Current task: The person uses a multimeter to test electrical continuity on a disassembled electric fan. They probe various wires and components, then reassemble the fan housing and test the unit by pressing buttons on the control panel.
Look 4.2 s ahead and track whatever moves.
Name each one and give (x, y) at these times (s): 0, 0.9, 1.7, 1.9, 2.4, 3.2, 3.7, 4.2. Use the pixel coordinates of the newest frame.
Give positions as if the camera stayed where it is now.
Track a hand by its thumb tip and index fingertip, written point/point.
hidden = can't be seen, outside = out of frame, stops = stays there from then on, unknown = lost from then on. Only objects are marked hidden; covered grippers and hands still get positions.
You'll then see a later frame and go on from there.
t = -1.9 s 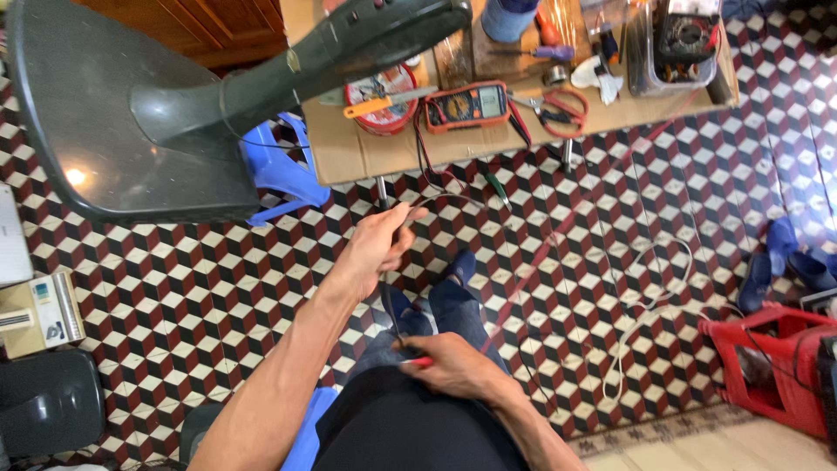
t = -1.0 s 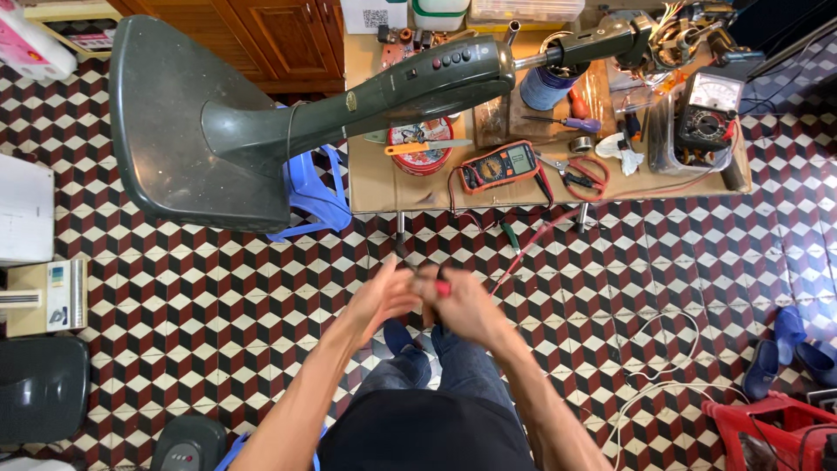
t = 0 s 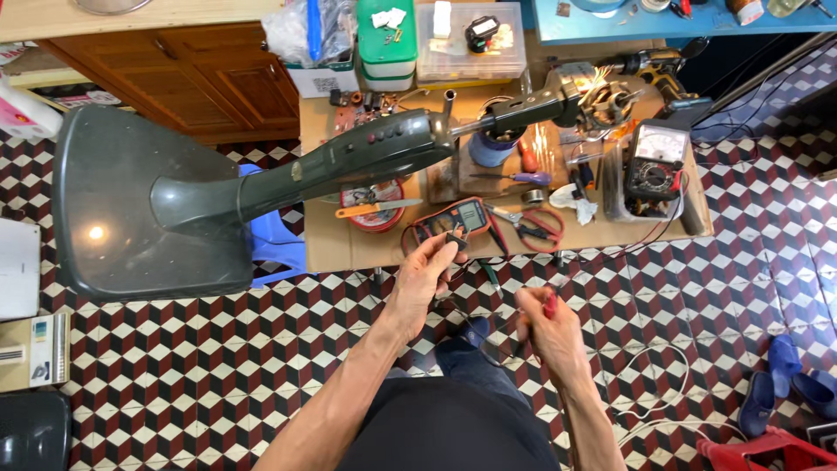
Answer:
red multimeter probe: (551, 306) (563, 216) (560, 207) (559, 208) (558, 211) (537, 225) (517, 231) (519, 231)
black multimeter probe: (523, 338) (540, 226) (536, 220) (536, 222) (534, 223) (513, 208) (498, 219) (500, 217)
black power plug with cord: (455, 239) (491, 189) (496, 192) (497, 192) (496, 195) (484, 203) (478, 210) (480, 202)
left hand: (452, 247)/(462, 239) (487, 185)/(493, 182) (492, 185)/(497, 182) (495, 187)/(498, 182) (482, 192)/(497, 184) (488, 198)/(488, 196) (485, 207)/(486, 211) (489, 198)/(492, 206)
right hand: (524, 297)/(517, 301) (539, 204)/(523, 197) (536, 194)/(522, 189) (535, 195)/(521, 190) (534, 199)/(520, 194) (511, 215)/(503, 208) (499, 226)/(495, 212) (502, 230)/(499, 215)

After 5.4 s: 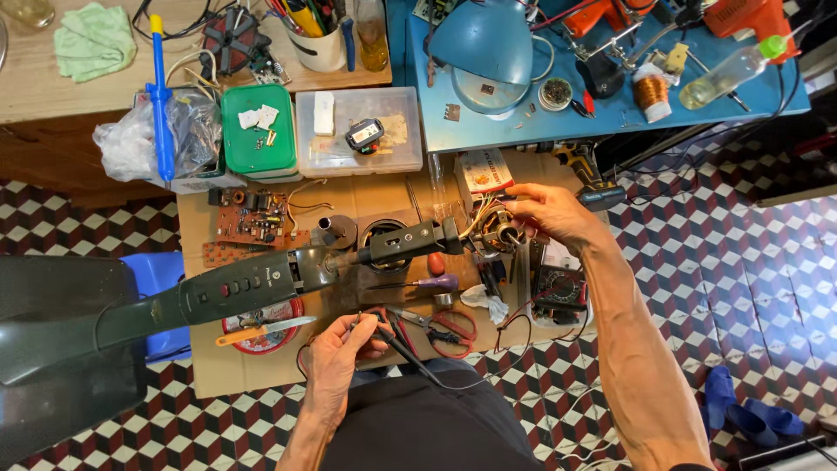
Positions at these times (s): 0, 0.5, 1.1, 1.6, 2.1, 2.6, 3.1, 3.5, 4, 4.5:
red multimeter probe: (507, 198) hidden hidden hidden (512, 238) (501, 249) (490, 261) (482, 271) stops
black multimeter probe: (403, 351) (418, 345) (448, 361) (445, 359) (468, 333) (486, 297) (464, 279) (459, 280) stops
black power plug with cord: (357, 327) (367, 322) (408, 338) (404, 326) (425, 299) hidden hidden hidden hidden hidden
bundle of colored fan wires: (484, 215) (482, 218) (526, 234) (495, 240) (483, 240) (470, 244) (453, 227) stops
left hand: (367, 321)/(375, 318) (379, 315)/(388, 314) (427, 329)/(430, 329) (427, 320)/(433, 318) (443, 295)/(450, 301) (459, 260)/(474, 262) (457, 235)/(465, 244) stops
right hand: (512, 205)/(503, 198) (514, 208)/(501, 206) (566, 236)/(556, 233) (532, 231)/(524, 232) (520, 240)/(509, 241) (494, 268)/(485, 254) (487, 253)/(481, 242) (479, 238)/(476, 229) (486, 246)/(481, 238) (482, 251)/(478, 241)

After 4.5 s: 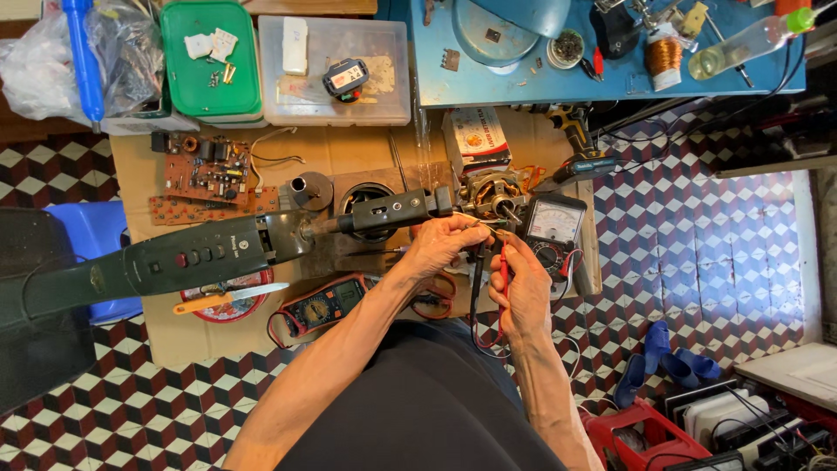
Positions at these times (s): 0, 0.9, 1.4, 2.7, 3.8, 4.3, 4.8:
black multimeter probe: (477, 279) (482, 276) (481, 271) (481, 271) (484, 270) (480, 274) (322, 292)
bundle of colored fan wires: (480, 220) (479, 214) (480, 212) (479, 211) (485, 209) (495, 202) (513, 222)
left hand: (483, 231)/(485, 232) (485, 223)/(489, 228) (482, 221)/(487, 227) (478, 219)/(484, 222) (477, 216)/(483, 222) (472, 219)/(478, 221) (283, 267)/(290, 263)

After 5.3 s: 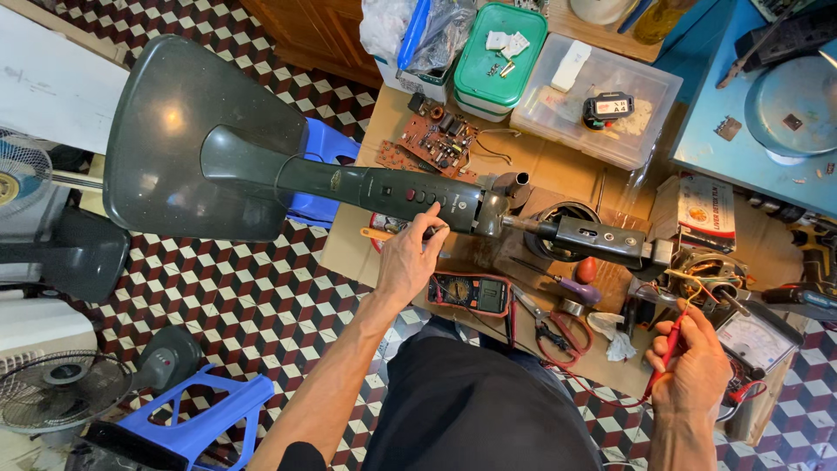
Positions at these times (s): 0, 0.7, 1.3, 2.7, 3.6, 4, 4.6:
red multimeter probe: (671, 344) (658, 304) (666, 296) (658, 310) (679, 300) stops
black multimeter probe: (430, 235) (444, 222) (487, 228) (658, 294) (659, 307) stops
bundle of colored fan wires: (687, 284) (679, 242) (680, 230) (650, 232) (655, 237) stops
left hand: (443, 232)/(434, 223) (447, 199)/(440, 194) (487, 205)/(481, 201) (659, 240)/(666, 250) stops
right hand: (688, 319)/(683, 303) (683, 280)/(675, 263) (689, 270)/(678, 255) (672, 284)/(656, 269) (697, 266)/(689, 251) (701, 269)/(687, 255) (696, 272)/(683, 259)

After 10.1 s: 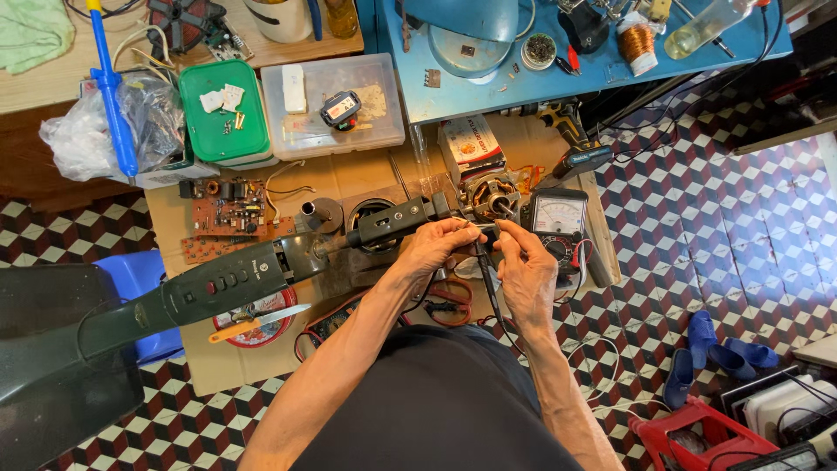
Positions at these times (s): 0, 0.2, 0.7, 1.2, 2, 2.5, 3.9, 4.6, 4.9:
red multimeter probe: hidden hidden hidden hidden (334, 431) (392, 364) (513, 283) (473, 162) (458, 152)
black multimeter probe: (488, 277) (491, 278) (484, 315) (347, 386) (240, 390) (220, 396) (355, 331) (422, 280) (425, 280)
bundle of colored fan wires: (471, 221) (474, 221) (488, 262) (488, 262) (488, 262) (488, 262) (488, 262) (457, 201) (455, 199)
left hand: (474, 230)/(479, 234) (477, 233)/(481, 239) (471, 287)/(480, 284) (315, 368)/(333, 361) (204, 356)/(206, 336) (200, 356)/(195, 349) (332, 289)/(349, 287) (401, 236)/(412, 238) (406, 235)/(416, 238)
right hand: (507, 236)/(500, 224) (532, 240)/(525, 225) (476, 324)/(469, 332) (350, 401)/(351, 400) (319, 395)/(322, 381) (388, 369)/(384, 344) (521, 246)/(524, 236) (485, 178)/(475, 170) (470, 171)/(460, 166)

